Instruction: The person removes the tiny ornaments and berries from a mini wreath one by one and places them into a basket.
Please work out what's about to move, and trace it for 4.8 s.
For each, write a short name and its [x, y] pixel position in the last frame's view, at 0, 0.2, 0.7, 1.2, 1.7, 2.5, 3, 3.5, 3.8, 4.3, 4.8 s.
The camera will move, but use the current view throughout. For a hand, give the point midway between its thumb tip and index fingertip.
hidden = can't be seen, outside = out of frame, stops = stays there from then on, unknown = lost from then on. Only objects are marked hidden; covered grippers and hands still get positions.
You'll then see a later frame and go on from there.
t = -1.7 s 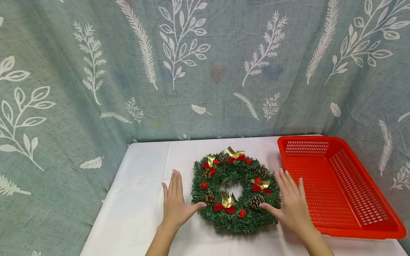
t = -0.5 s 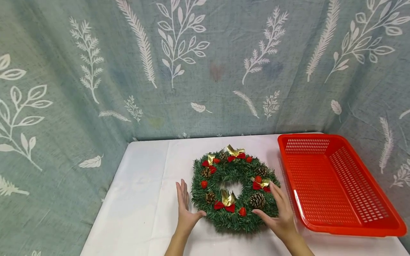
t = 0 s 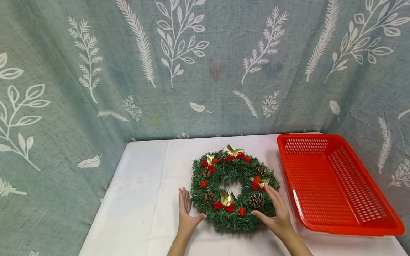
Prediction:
large white-tipped pine cone: [257, 200] [257, 200] [257, 200] [257, 200] [257, 200] [256, 196] [261, 193] [271, 191] [278, 190] [290, 190] [300, 192]
left hand: [185, 199] [187, 200] [193, 203] stops
right hand: [252, 198] [251, 199] [249, 201] [246, 198] [248, 200] [248, 197] [253, 193] [262, 191] [269, 191] [282, 191] [292, 193]

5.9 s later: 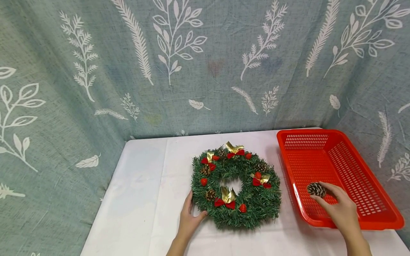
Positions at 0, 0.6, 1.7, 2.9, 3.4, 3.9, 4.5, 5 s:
large white-tipped pine cone: [316, 190] [312, 192] [308, 198] [307, 196] stops
right hand: [307, 190] [301, 190] [295, 199] [295, 193] [295, 189] [291, 183] [288, 183] [280, 186]

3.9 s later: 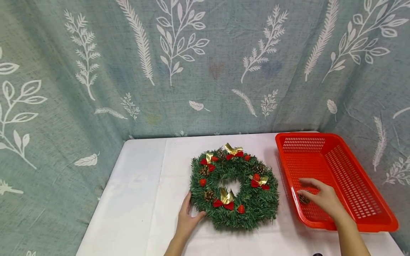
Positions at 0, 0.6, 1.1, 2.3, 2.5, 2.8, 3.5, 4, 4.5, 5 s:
right hand: [289, 185] [286, 184] [278, 188] [260, 203] [257, 202] [251, 201] [238, 205] [235, 208] [232, 211] [232, 211]

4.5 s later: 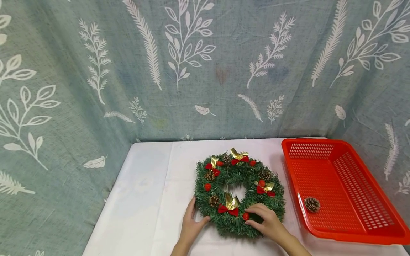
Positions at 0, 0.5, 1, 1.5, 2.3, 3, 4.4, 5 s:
small red berry ornament: [246, 216] [246, 216] [247, 215] [246, 213] [247, 210] [248, 208] [278, 193] [290, 191]
right hand: [237, 216] [236, 216] [238, 215] [236, 214] [238, 210] [241, 208] [270, 195] [283, 193]

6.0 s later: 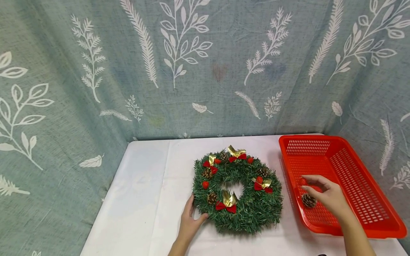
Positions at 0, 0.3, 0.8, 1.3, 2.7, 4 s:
small red berry ornament: [303, 182] [307, 181] [309, 192] [310, 207] [311, 212] [310, 216]
right hand: [294, 181] [298, 181] [300, 191] [301, 206] [302, 206] [304, 194]

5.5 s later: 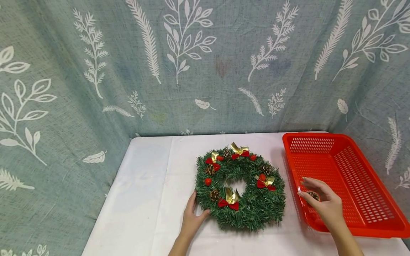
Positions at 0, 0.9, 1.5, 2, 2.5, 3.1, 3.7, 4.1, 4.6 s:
right hand: [294, 186] [273, 181] [258, 180] [244, 183] [229, 187] [214, 194] [203, 201] [202, 202] [203, 197]

